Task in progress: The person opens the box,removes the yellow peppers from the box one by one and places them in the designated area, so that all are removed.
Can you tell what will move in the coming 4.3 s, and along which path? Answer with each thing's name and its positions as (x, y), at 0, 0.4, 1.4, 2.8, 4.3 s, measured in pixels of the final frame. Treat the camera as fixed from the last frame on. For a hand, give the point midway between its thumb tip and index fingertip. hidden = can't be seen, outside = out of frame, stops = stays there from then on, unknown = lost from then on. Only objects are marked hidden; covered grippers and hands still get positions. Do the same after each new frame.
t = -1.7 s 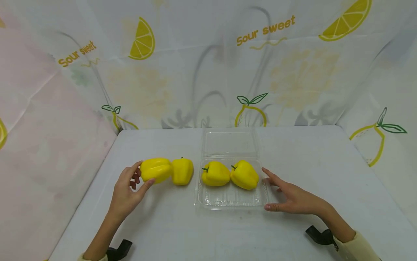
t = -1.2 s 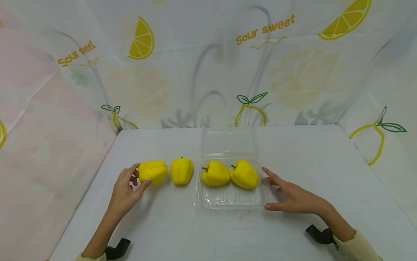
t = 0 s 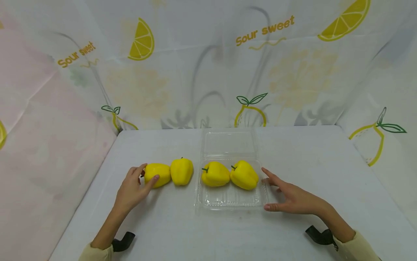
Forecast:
left hand: (149, 172) (148, 169) (150, 167) (164, 169) (200, 172)

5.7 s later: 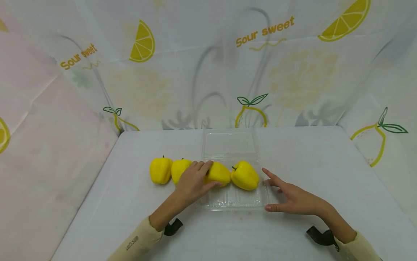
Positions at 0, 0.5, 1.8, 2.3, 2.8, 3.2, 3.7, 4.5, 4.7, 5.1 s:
yellow bell pepper: (217, 174) (217, 174) (217, 179) (217, 179) (217, 178) (215, 178) (211, 179) (204, 180) (201, 182) (196, 183)
left hand: (214, 175) (214, 174) (212, 177) (212, 179) (211, 178) (209, 178) (204, 180) (195, 181) (192, 182) (187, 184)

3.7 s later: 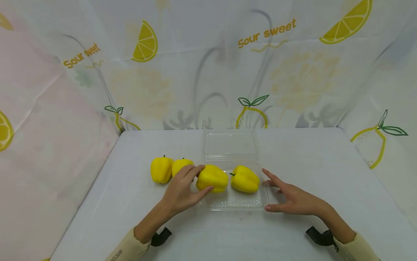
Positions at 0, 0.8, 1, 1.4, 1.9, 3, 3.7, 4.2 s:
yellow bell pepper: (212, 178) (205, 180) (202, 181) (197, 182) (192, 185) (180, 191) (175, 200) (177, 203)
left hand: (205, 180) (196, 181) (193, 182) (188, 183) (182, 186) (169, 190) (166, 196) (169, 200)

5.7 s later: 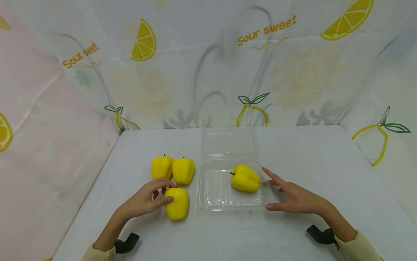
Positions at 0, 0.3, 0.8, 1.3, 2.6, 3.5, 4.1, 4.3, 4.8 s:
left hand: (171, 195) (172, 193) (173, 187) (191, 184) (223, 179) (233, 176) (236, 176) stops

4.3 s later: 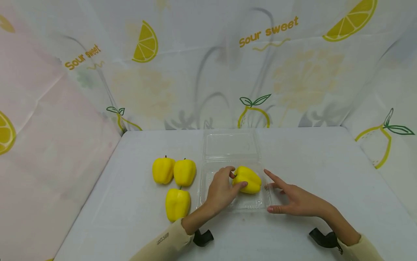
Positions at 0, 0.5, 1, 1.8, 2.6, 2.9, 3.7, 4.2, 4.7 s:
yellow bell pepper: (248, 180) (247, 180) (247, 181) (241, 185) (234, 187) (231, 187) (217, 185) (206, 183) (196, 184)
left hand: (238, 178) (240, 179) (240, 180) (233, 183) (225, 186) (223, 186) (206, 185) (193, 183) (183, 184)

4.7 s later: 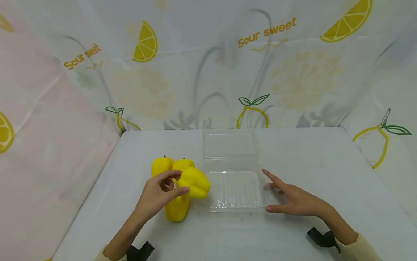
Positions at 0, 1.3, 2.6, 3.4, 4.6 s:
yellow bell pepper: (194, 183) (170, 186) (147, 197) (152, 203) (157, 198)
left hand: (181, 183) (155, 185) (133, 193) (144, 197) (150, 189)

